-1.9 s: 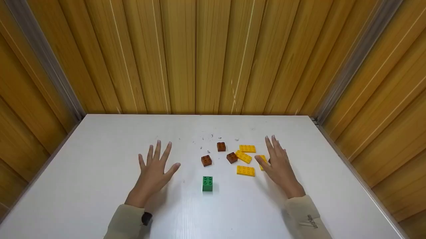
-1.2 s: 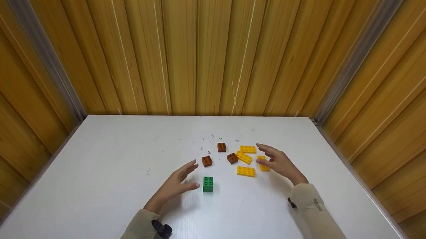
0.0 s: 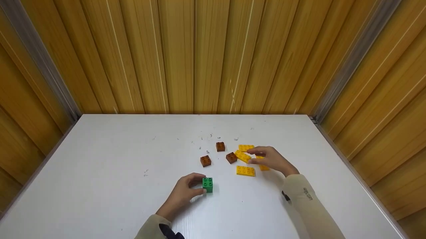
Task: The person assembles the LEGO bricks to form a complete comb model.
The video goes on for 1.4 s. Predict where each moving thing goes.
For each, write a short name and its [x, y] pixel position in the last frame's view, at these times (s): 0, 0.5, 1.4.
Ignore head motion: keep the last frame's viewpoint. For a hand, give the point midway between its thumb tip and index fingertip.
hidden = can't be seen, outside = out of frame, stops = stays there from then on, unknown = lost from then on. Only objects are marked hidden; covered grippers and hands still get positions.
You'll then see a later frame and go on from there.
right hand: [251, 159] [249, 159] [236, 156]

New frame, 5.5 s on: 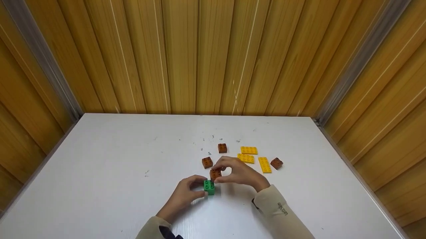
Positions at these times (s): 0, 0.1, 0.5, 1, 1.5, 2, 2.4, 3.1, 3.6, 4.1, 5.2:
brown square LEGO brick: [216, 175] [214, 177] [212, 180] [210, 182] stops
right hand: [216, 179] [215, 180] [213, 184] stops

